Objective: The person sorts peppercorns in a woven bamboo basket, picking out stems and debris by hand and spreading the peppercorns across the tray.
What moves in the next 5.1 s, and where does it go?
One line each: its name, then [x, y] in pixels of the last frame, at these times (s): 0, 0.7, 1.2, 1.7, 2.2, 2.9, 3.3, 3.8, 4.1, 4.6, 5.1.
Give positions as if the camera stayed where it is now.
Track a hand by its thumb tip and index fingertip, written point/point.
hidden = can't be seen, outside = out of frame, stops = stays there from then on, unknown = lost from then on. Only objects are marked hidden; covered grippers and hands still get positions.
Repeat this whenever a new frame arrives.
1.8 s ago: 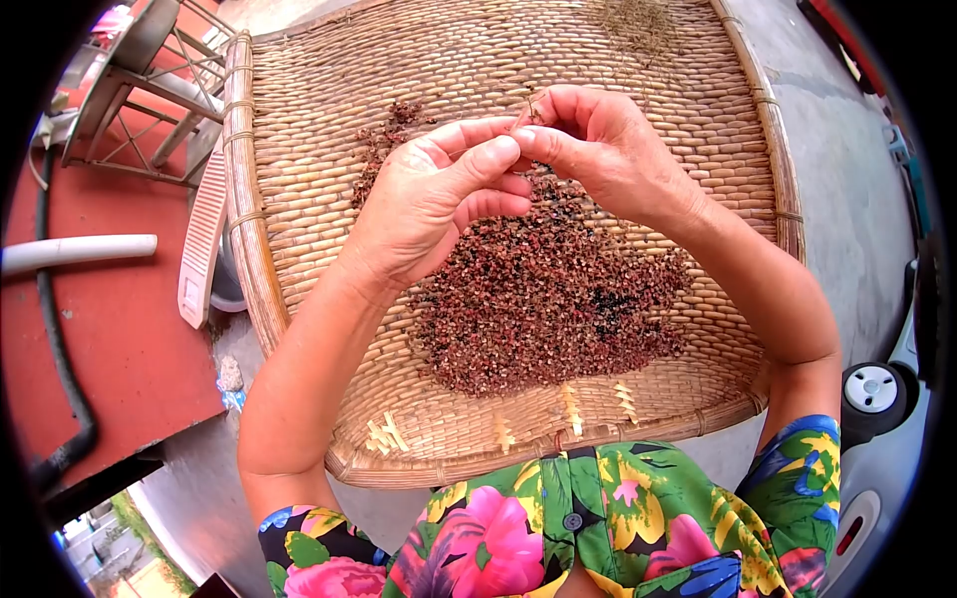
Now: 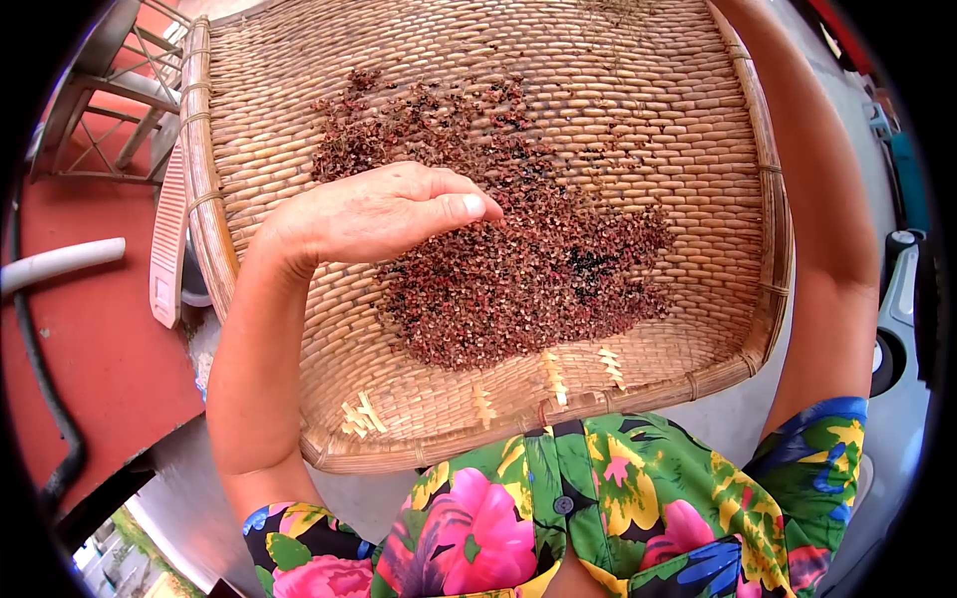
small peppercorn sprig: hidden hidden hidden [465, 108] [478, 99] [484, 108] [473, 114] [482, 111] [504, 91] [485, 108] hidden

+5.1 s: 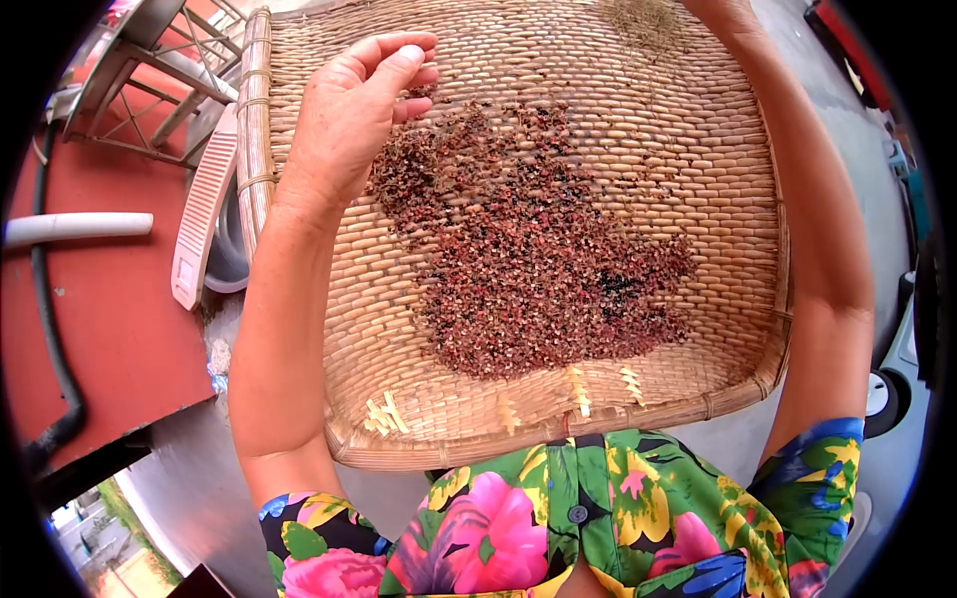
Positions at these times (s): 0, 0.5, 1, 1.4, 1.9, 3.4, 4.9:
large tangled peppercorn clump: [426, 161] [426, 161] [427, 161] [509, 121] [538, 119] [505, 100] hidden
left hand: [420, 56]/[439, 49] [379, 46]/[400, 35] [419, 65]/[422, 48] [428, 67]/[431, 55] [477, 97]/[479, 80] [472, 86]/[476, 71] [302, 38]/[309, 27]
right hand: outside [447, 148]/[444, 126] [440, 168]/[416, 145] [532, 108]/[525, 101] [572, 82]/[562, 73] [548, 72]/[526, 79] [412, 76]/[416, 72]

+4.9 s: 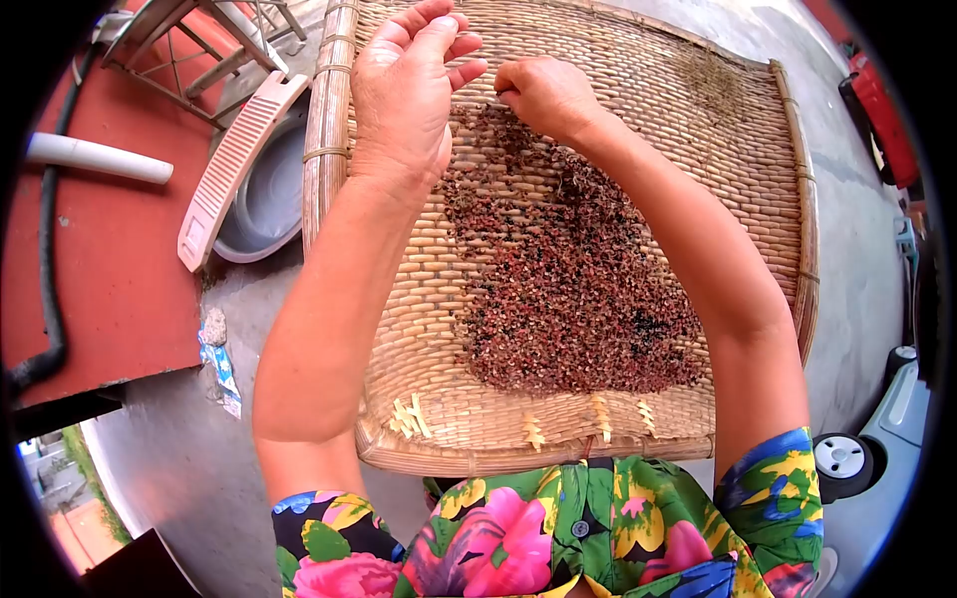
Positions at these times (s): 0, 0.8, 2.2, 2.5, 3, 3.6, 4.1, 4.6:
small peppercorn sprig: [501, 108] [659, 178] [649, 173] [651, 176] [676, 161] [653, 170] [677, 150] [665, 181]
left hand: [448, 19]/[452, 10] [646, 173]/[639, 162] [640, 164]/[636, 156] [644, 164]/[642, 157] [628, 156]/[625, 157] [636, 157]/[642, 172] [630, 168]/[632, 170] [655, 178]/[655, 195]
right hand: [508, 89]/[510, 87] [680, 148]/[660, 172] [664, 183]/[665, 171] [666, 181]/[666, 179] [682, 164]/[676, 180] [673, 172]/[663, 175] [680, 153]/[672, 173] [671, 170]/[664, 193]

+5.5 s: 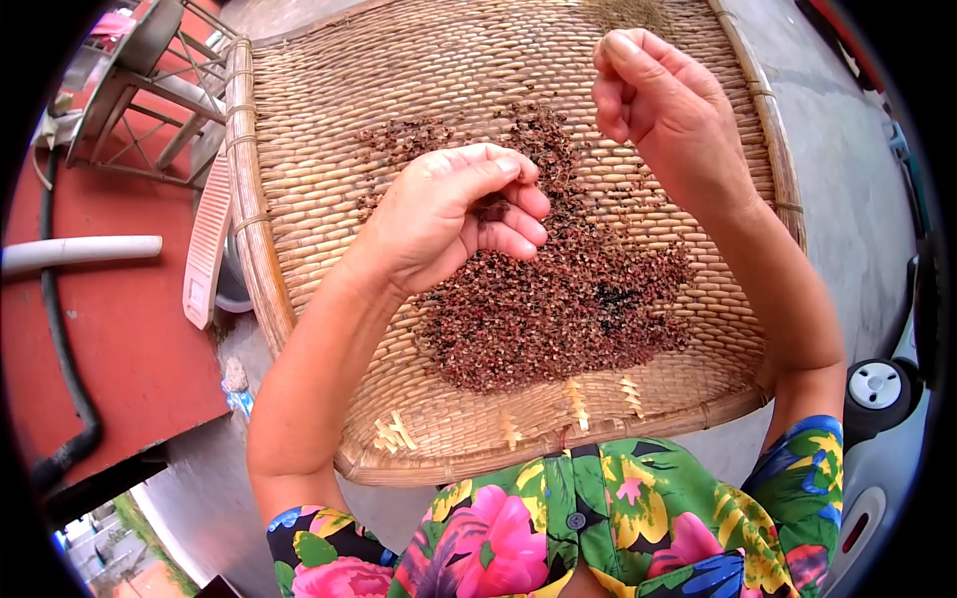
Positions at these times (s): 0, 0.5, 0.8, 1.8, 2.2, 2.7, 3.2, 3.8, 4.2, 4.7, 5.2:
small peppercorn sprig: hidden hidden [557, 135] [530, 155] [531, 137] [512, 143] [527, 148] [530, 151] [532, 160] [537, 154] [568, 177]
left hand: [508, 153]/[536, 173] [411, 81]/[529, 121] [427, 96]/[475, 122] [521, 156]/[519, 142] [505, 145]/[513, 148] [503, 143]/[509, 144] [522, 153]/[536, 151] [518, 150]/[528, 157] [525, 164]/[536, 177] [528, 153]/[530, 128] [509, 162]/[517, 166]
right hand: [624, 38]/[602, 68] [600, 38]/[596, 40] [572, 137]/[571, 126] [545, 149]/[541, 160] [560, 126]/[544, 133] [554, 120]/[545, 120] [544, 140]/[529, 144] [544, 141]/[534, 150] [545, 146]/[540, 163] [538, 158]/[549, 184] [573, 149]/[570, 170]

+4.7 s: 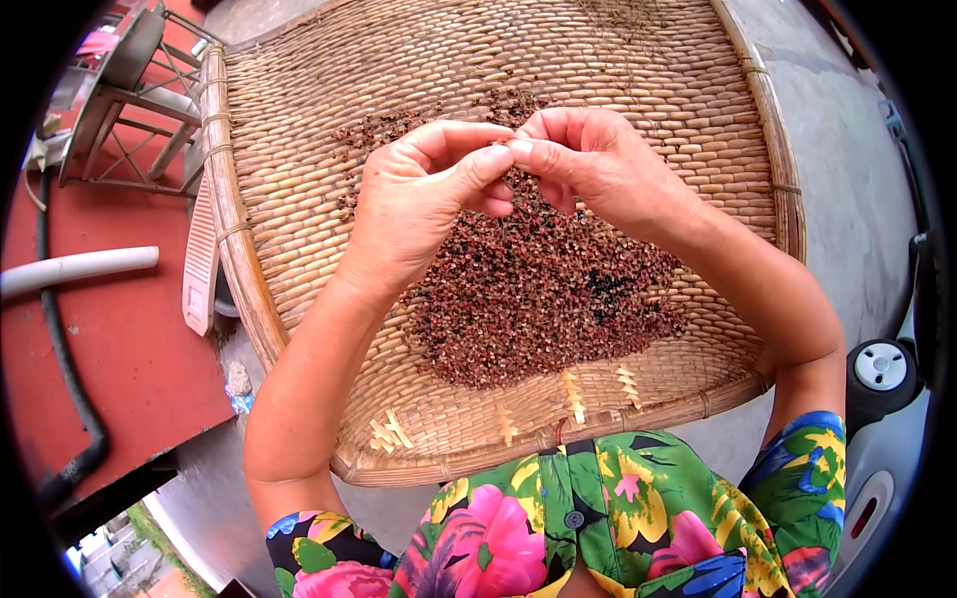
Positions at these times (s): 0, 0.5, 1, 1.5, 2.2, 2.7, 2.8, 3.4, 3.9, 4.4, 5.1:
small peppercorn sprig: [510, 144] [541, 167] [522, 141] [539, 94] hidden hidden hidden hidden hidden hidden hidden
small peppercorn sprig: hidden hidden hidden hidden hidden [358, 233] [375, 225] [518, 172] [518, 178] [525, 170] [536, 202]
left hand: [498, 143]/[501, 116] [478, 155]/[488, 158] [508, 153]/[527, 144] [481, 155]/[522, 182] [276, 83]/[327, 64] [254, 86]/[310, 66] [264, 84]/[317, 71] [498, 167]/[505, 175] [500, 159]/[504, 174] [506, 166]/[512, 176] [518, 190]/[522, 198]
right hand: [509, 148]/[525, 174] [542, 136]/[541, 159] [526, 111]/[504, 125] [557, 72]/[537, 86] outside [366, 230]/[358, 214] [385, 223]/[380, 211] [535, 164]/[521, 168] [548, 138]/[539, 141] [531, 183]/[534, 176] [551, 206]/[551, 209]

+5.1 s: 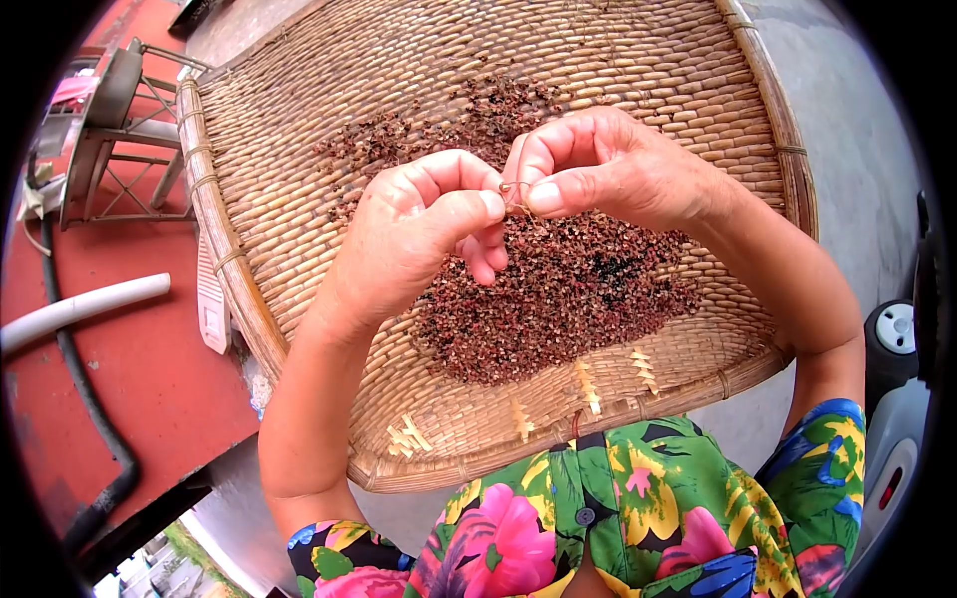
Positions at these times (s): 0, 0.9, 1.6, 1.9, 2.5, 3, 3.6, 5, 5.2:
small peppercorn sprig: [516, 200] [501, 161] [503, 158] [514, 168] hidden hidden hidden hidden hidden
dark peppercorn cluster: hidden hidden hidden hidden [352, 164] [337, 171] [440, 111] [450, 115] [483, 87]
left hand: [495, 190]/[502, 197] [476, 158]/[496, 159] [481, 156]/[506, 181] [500, 165]/[519, 194] [529, 298]/[542, 283] [535, 309]/[536, 279] [423, 126]/[414, 100] [438, 140]/[432, 129] [424, 144]/[431, 141]
right hand: [531, 203]/[533, 205] [517, 146]/[514, 159] [518, 145]/[502, 150] [515, 152]/[514, 166] outside [372, 140]/[365, 124] [436, 76]/[439, 112] [474, 113]/[486, 116] [490, 86]/[515, 96]

